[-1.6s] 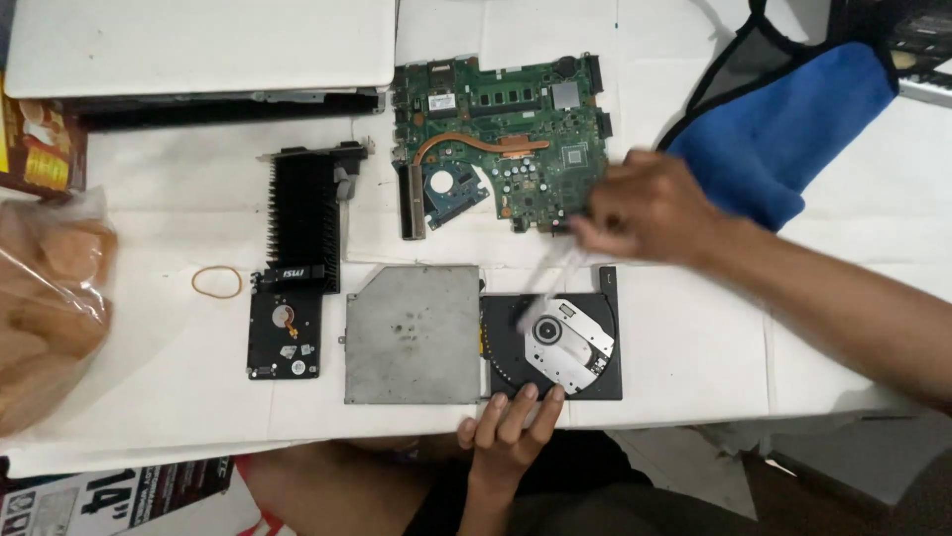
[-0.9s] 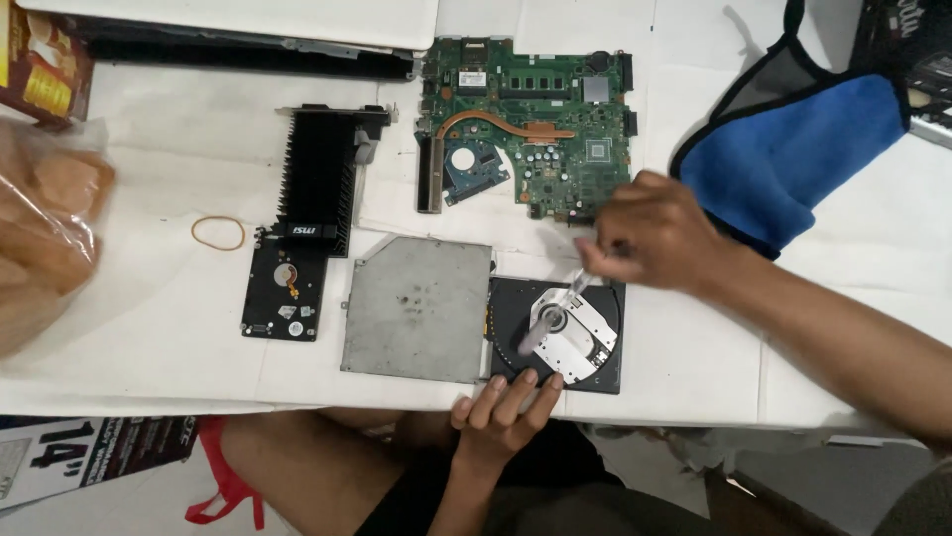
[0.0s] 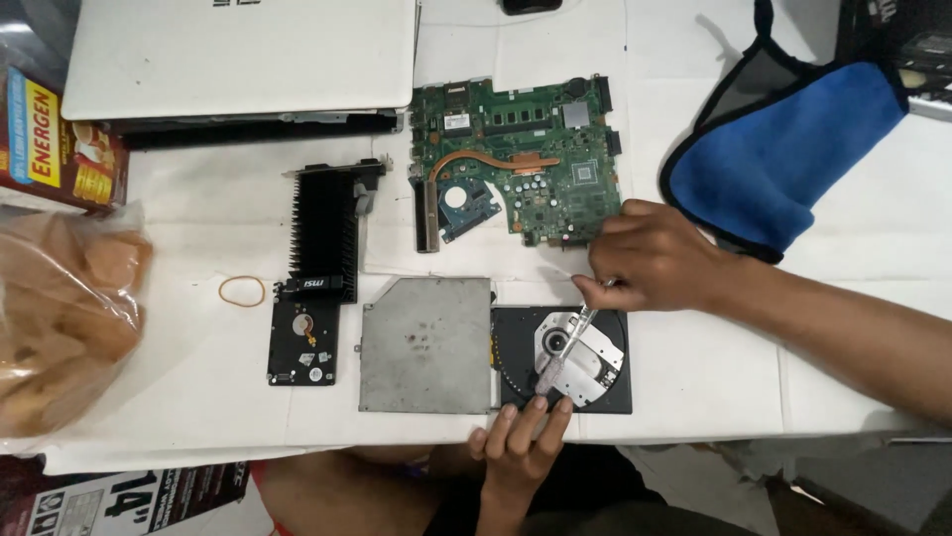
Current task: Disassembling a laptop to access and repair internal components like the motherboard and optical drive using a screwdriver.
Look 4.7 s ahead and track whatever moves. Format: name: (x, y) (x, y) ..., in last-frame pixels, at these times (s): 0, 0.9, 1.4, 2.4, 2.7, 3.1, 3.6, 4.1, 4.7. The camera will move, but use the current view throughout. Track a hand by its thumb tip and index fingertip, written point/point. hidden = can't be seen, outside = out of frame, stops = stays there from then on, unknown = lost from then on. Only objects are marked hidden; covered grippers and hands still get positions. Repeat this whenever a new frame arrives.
clear-handled toothbrush: (576, 335) (568, 337) (571, 322) (573, 304) (570, 325) (569, 305) (573, 302) (565, 348) (571, 329)
right hand: (573, 280)/(617, 281) (568, 282)/(614, 286) (577, 266)/(611, 275) (579, 248)/(617, 261) (578, 260)/(614, 266) (585, 242)/(618, 257) (584, 247)/(616, 258) (575, 274)/(613, 284) (574, 276)/(608, 283)

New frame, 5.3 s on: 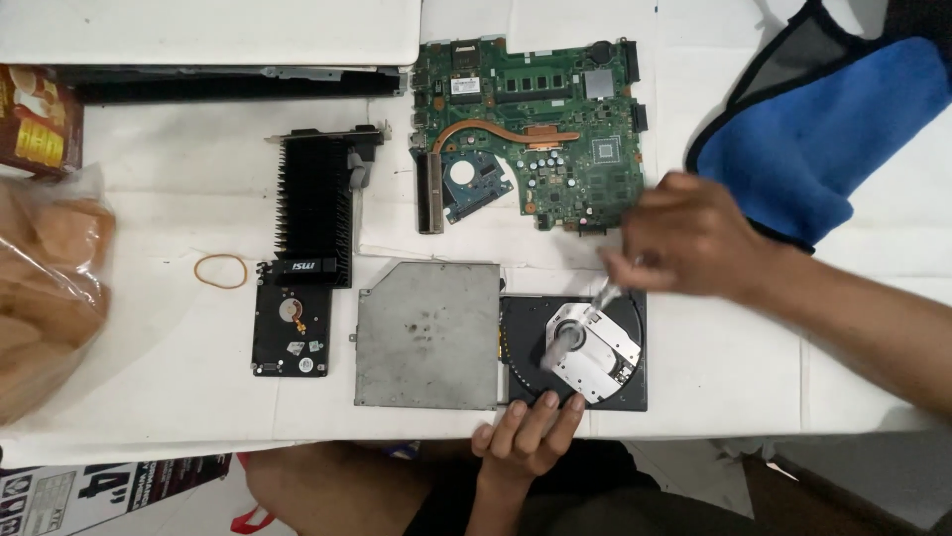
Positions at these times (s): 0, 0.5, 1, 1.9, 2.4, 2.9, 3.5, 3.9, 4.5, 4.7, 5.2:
clear-handled toothbrush: (589, 314) (583, 343) (589, 302) (587, 308) (591, 280) (589, 321) (589, 318) (591, 279) (594, 275) (592, 304) (583, 343)
right hand: (606, 247)/(632, 260) (590, 282)/(641, 284) (614, 230)/(644, 251) (607, 243)/(637, 255) (614, 216)/(656, 234) (606, 255)/(633, 267) (605, 253)/(634, 265) (616, 211)/(660, 232) (623, 210)/(657, 229) (614, 239)/(635, 247) (590, 282)/(643, 284)

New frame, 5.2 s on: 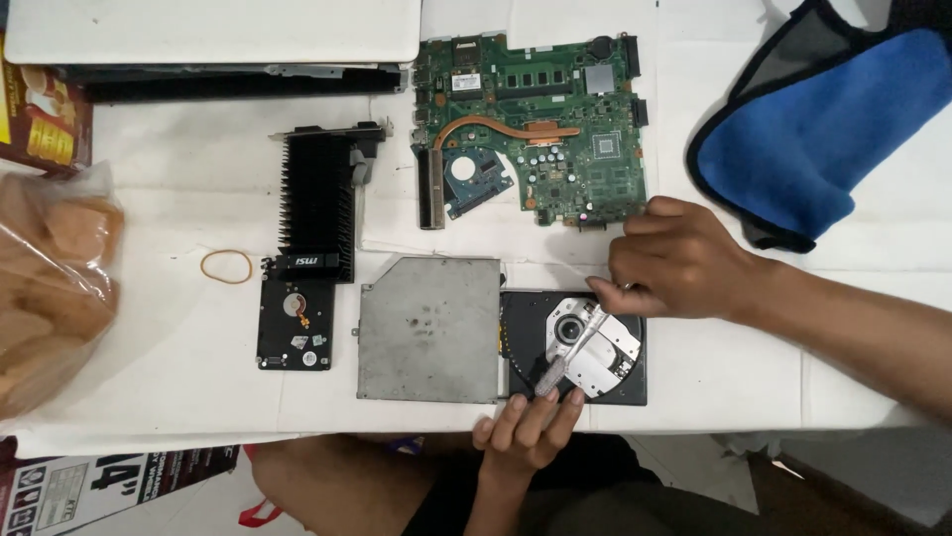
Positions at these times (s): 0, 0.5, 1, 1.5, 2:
clear-handled toothbrush: (582, 339) (585, 304) (590, 267) (585, 330) (588, 306)
right hand: (588, 279)/(641, 282) (608, 234)/(633, 250) (615, 202)/(651, 223) (595, 269)/(633, 274) (608, 241)/(635, 253)

